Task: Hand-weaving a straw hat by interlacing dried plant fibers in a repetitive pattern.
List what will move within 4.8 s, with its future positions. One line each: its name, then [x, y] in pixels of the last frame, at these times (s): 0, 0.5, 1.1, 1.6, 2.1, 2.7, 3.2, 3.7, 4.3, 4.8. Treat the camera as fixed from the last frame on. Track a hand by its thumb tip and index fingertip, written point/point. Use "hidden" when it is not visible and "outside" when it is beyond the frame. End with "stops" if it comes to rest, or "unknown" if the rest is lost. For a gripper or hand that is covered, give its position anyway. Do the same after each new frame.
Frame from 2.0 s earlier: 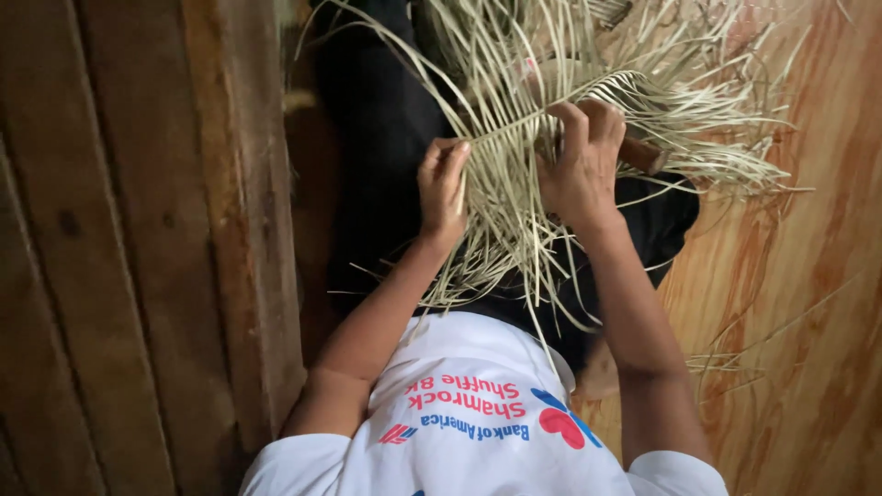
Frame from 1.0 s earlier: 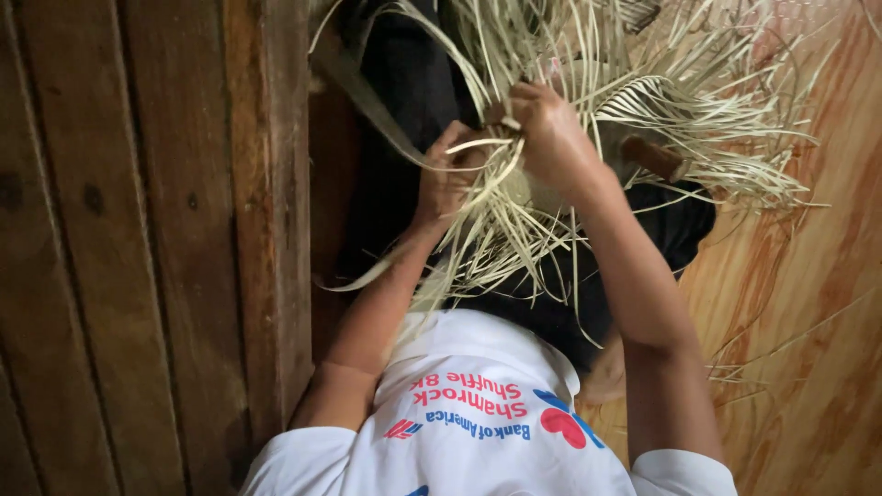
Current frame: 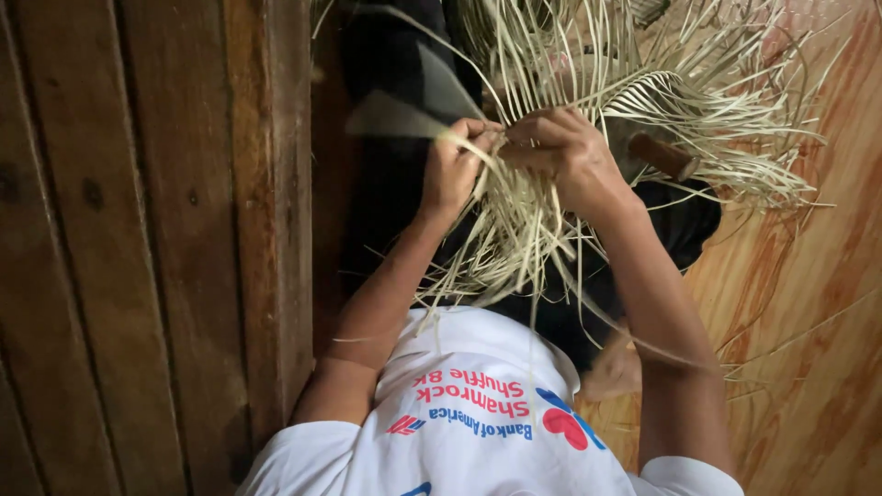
partly woven straw hat: [576, 118] [583, 122] [585, 122] [586, 122] [588, 123] [590, 124] [593, 123] [593, 123] [588, 123] [585, 126]
left hand: [494, 136]/[499, 134] [509, 143]/[506, 135] [512, 138]/[509, 143] [523, 153]/[518, 133] [512, 133]/[518, 125] [523, 132]/[528, 123] [531, 137]/[528, 103] [520, 152]/[519, 128] [526, 136]/[520, 137] [535, 127]/[537, 128]
right hand: [508, 156]/[512, 158] [523, 105]/[529, 83] [527, 103]/[526, 93] [537, 105]/[527, 109] [526, 141]/[522, 133] [534, 126]/[548, 123] [539, 114]/[546, 97] [546, 113]/[546, 111] [552, 115]/[554, 115] [556, 145]/[550, 145]

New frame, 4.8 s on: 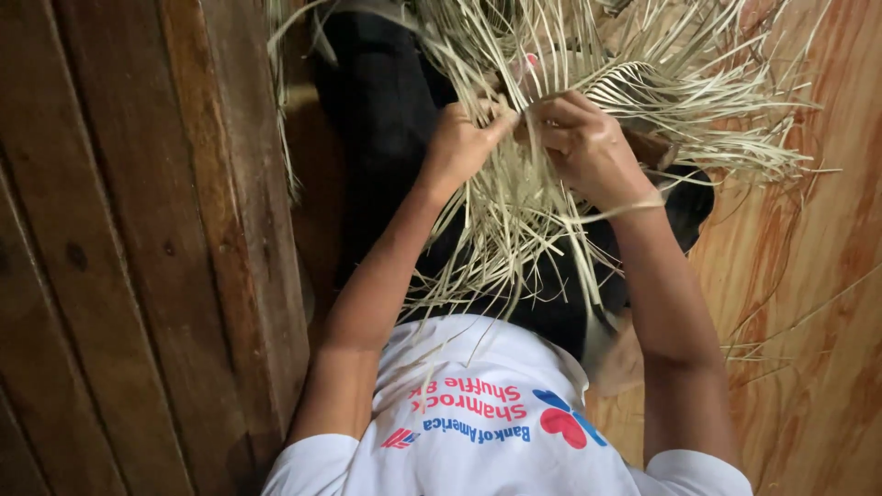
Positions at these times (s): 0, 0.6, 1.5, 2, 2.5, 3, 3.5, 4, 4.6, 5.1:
partly woven straw hat: [555, 113] [559, 115] [559, 117] [561, 116] [564, 115] [567, 124] [563, 128] [577, 128] [576, 132] [581, 141]
left hand: [507, 118]/[510, 120] [514, 122]/[513, 115] [519, 122]/[518, 115] [508, 120]/[507, 120] [526, 120]/[518, 98] [523, 131]/[502, 135] [526, 137]/[510, 129] [569, 133]/[544, 139] [560, 137]/[545, 142] [558, 133]/[548, 133]
right hand: [526, 135]/[519, 136] [526, 126]/[536, 133] [535, 129]/[531, 123] [541, 118]/[538, 126] [541, 110]/[544, 105] [553, 119]/[549, 123] [547, 128]/[558, 123] [556, 168]/[563, 199] [555, 166]/[558, 180] [625, 247]/[624, 255]

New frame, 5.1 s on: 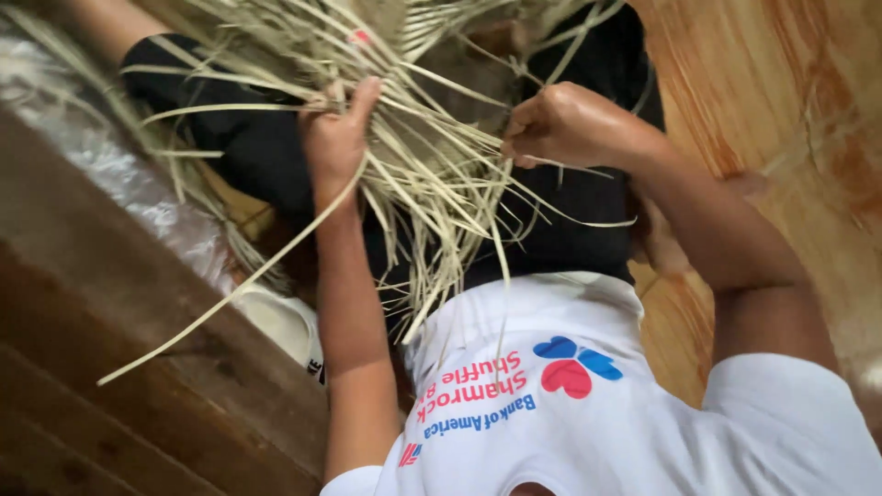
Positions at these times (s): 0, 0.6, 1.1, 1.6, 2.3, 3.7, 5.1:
partly woven straw hat: [413, 69] [421, 70] [413, 70] [421, 64] [427, 48] stops
left hand: [372, 87]/[369, 90] [367, 83]/[362, 90] [313, 81]/[325, 87] [378, 147]/[334, 185] [545, 162]/[551, 151] [543, 168]/[544, 164] [565, 177]/[548, 187]
right hand: [512, 150]/[520, 157] [604, 164]/[604, 170] [614, 145]/[602, 142] [627, 143]/[622, 138] [550, 170]/[565, 166] [560, 162]/[580, 164] [577, 176]/[579, 192]

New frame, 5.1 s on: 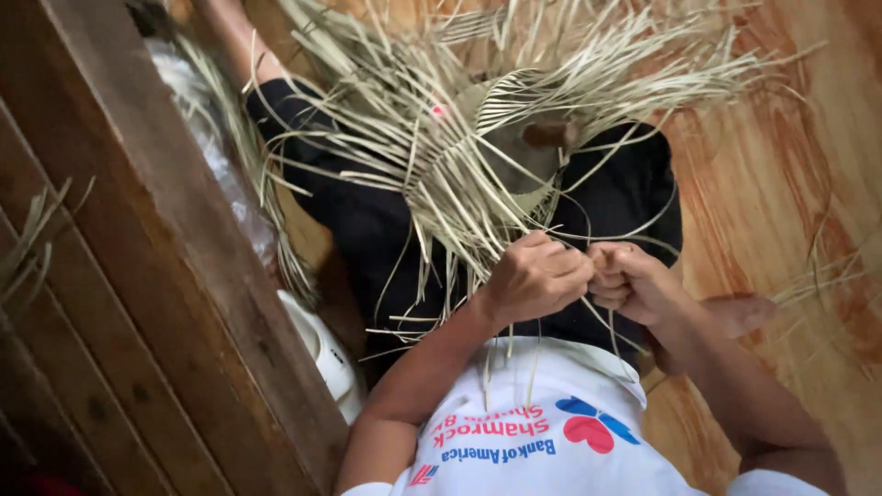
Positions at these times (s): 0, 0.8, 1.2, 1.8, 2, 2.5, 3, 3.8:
partly woven straw hat: [485, 135] [485, 135] [497, 160] [503, 144] stops
left hand: [592, 268]/[576, 273] [410, 242]/[412, 247] [417, 200]/[416, 210] [396, 262]/[344, 225] [534, 317]/[491, 263] [387, 301]/[360, 290] [114, 263]/[84, 226] [278, 194]/[276, 173]
right hand: [600, 271]/[600, 285] [520, 204]/[472, 202] [429, 264]/[415, 269] [469, 289]/[434, 245] [545, 346]/[517, 276] [491, 260]/[471, 229] [228, 203]/[213, 207] [149, 214]/[111, 201]

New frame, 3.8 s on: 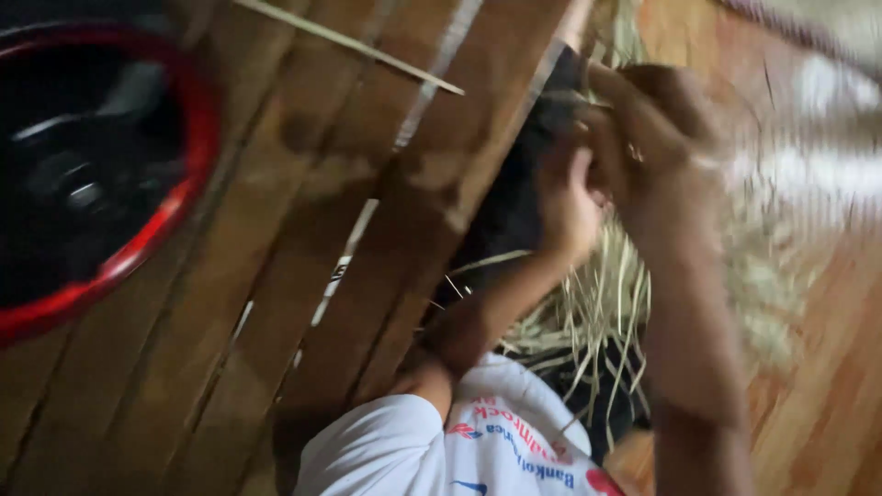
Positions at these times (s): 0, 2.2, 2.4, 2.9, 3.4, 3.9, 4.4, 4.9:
thin straw strip: hidden outside outside outside outside [776, 324] [781, 288] [768, 285]
wide straw strip: [351, 45] [759, 465] [782, 472] [635, 289] [584, 210] [492, 68] stops
left hand: [579, 154]/[591, 137] [780, 492]/[804, 485] [779, 453]/[804, 459] [737, 312]/[729, 303] [750, 327]/[755, 322] [777, 303]/[767, 299] [781, 223]/[779, 217] [722, 132]/[724, 127]
right hand: [596, 109]/[596, 77] [765, 477]/[775, 480] outside [817, 460]/[810, 458] outside [760, 317]/[770, 312] [787, 367]/[787, 358] [818, 429]/[819, 422]

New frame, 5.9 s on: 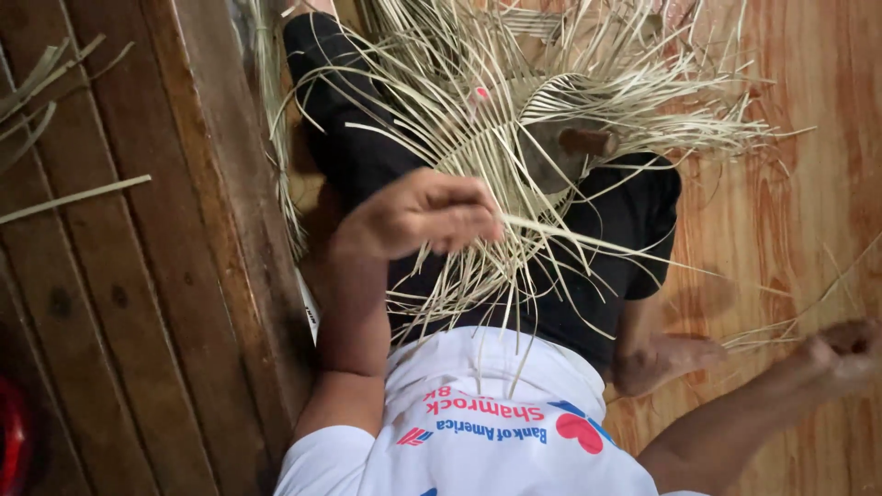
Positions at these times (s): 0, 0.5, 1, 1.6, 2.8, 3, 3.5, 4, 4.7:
partly woven straw hat: [521, 127] [521, 127] [521, 127] [521, 127] [528, 114] [532, 113] [536, 103] [523, 110] [512, 118]
thin straw strip: [586, 240] [586, 173] [540, 196] [458, 179] [435, 144] [410, 156] [396, 158] [410, 153] [419, 150]
left hand: [486, 222]/[495, 235] [507, 177]/[512, 188] [526, 193]/[517, 207] [392, 178]/[402, 182] [421, 152]/[418, 148] [424, 156]/[423, 149] [419, 145]/[424, 142] [382, 175]/[385, 165] [410, 152]/[410, 151]
right hand: [863, 329]/[860, 347] [858, 280]/outside [544, 201]/[548, 196] [515, 169]/[522, 171] [440, 143]/[452, 131] [443, 146]/[456, 131] [439, 142]/[454, 129] [431, 146]/[442, 134] [428, 149]/[434, 141]

